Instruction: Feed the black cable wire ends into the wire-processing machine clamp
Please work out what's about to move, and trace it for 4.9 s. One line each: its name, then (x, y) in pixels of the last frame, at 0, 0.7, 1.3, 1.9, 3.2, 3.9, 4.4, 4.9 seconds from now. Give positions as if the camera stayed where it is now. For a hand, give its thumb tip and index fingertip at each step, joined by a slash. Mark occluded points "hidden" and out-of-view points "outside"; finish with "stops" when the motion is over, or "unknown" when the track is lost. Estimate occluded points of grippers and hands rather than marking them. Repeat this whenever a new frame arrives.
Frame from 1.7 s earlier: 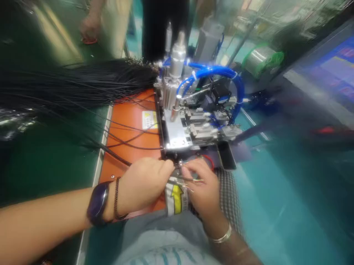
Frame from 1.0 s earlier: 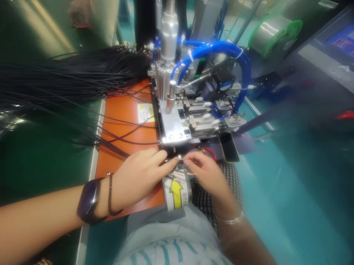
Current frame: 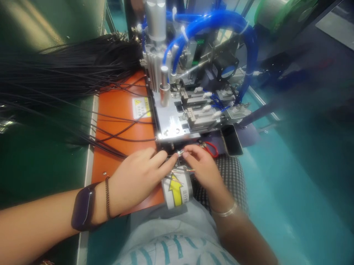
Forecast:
small bunch of black cables: (111, 149) (112, 149) (109, 151) (107, 154) (106, 155) (103, 153) (108, 150) (113, 147)
left hand: (157, 166)/(177, 156) (158, 163)/(179, 154) (155, 167)/(161, 165) (155, 177)/(165, 156) (161, 179)/(173, 157) (159, 166)/(164, 162) (157, 165)/(171, 155) (167, 162)/(176, 157)
right hand: (183, 152)/(182, 154) (181, 151)/(183, 154) (183, 150)/(183, 154) (186, 155)/(182, 155) (179, 162)/(179, 155) (182, 161)/(179, 166) (177, 161)/(174, 162) (185, 154)/(183, 158)

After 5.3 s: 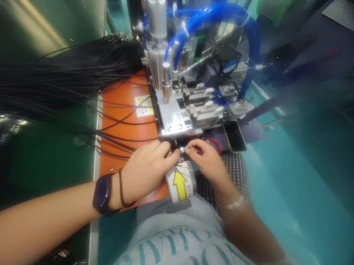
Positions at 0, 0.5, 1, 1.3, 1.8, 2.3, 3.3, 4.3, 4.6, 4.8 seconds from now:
small bunch of black cables: (117, 144) (119, 146) (122, 143) (120, 143) (114, 150) (109, 150) (106, 151) (113, 143) stops
left hand: (168, 158)/(178, 152) (167, 161)/(181, 151) (172, 160)/(182, 151) (170, 158)/(175, 156) (157, 167)/(164, 158) (154, 169)/(162, 161) (164, 168)/(167, 168) (168, 156)/(175, 151) (167, 159)/(175, 152) (165, 160)/(176, 152)
right hand: (187, 149)/(187, 150) (189, 147)/(186, 150) (188, 147)/(184, 141) (186, 147)/(181, 147) (186, 146)/(187, 145) (182, 164)/(176, 161) (184, 158)/(181, 162) (186, 150)/(187, 155) (186, 148)/(188, 152) (187, 148)/(187, 151)

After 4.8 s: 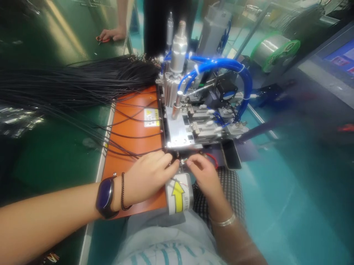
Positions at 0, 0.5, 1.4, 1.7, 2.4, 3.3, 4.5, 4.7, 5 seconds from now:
small bunch of black cables: (122, 149) (123, 149) (125, 152) (125, 153) (124, 150) (123, 156) (118, 151) (113, 151) (116, 153)
left hand: (167, 169)/(177, 163) (167, 169)/(179, 164) (165, 172)/(182, 163) (167, 173)/(182, 162) (170, 171)/(178, 167) (166, 178)/(167, 177) (176, 169)/(174, 175) (172, 165)/(173, 172) (174, 164)/(175, 169)
right hand: (188, 161)/(187, 164) (190, 161)/(188, 161) (189, 160)/(187, 160) (188, 160)/(185, 160) (187, 160)/(184, 157) (184, 158)/(185, 164) unknown

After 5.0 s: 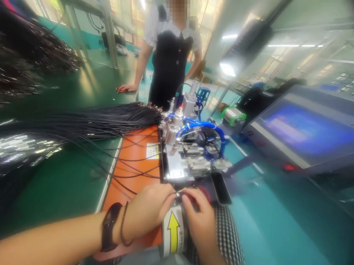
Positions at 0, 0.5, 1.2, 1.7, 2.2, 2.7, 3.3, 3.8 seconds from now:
small bunch of black cables: (125, 183) (128, 177) (130, 173) (130, 177) (131, 179) (133, 179) (135, 174) (129, 182)
left hand: (173, 194)/(173, 200) (173, 196)/(172, 198) (167, 200)/(176, 195) (165, 202)/(175, 197) (161, 203)/(179, 194) (169, 206)/(178, 196) (172, 200)/(174, 199) (157, 202)/(161, 208)
right hand: (184, 196)/(181, 194) (185, 197)/(183, 196) (183, 194)/(181, 199) (182, 193)/(182, 197) (183, 189)/(182, 193) (182, 191)/(178, 186) (183, 189)/(179, 190) (181, 189)/(182, 196)

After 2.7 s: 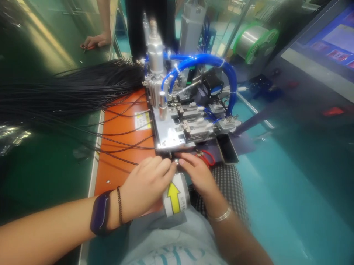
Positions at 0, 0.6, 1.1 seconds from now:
left hand: (165, 177)/(175, 166) (167, 171)/(170, 170) (151, 175)/(157, 179)
right hand: (180, 159)/(175, 155) (180, 158)/(177, 159) (179, 157)/(181, 164)

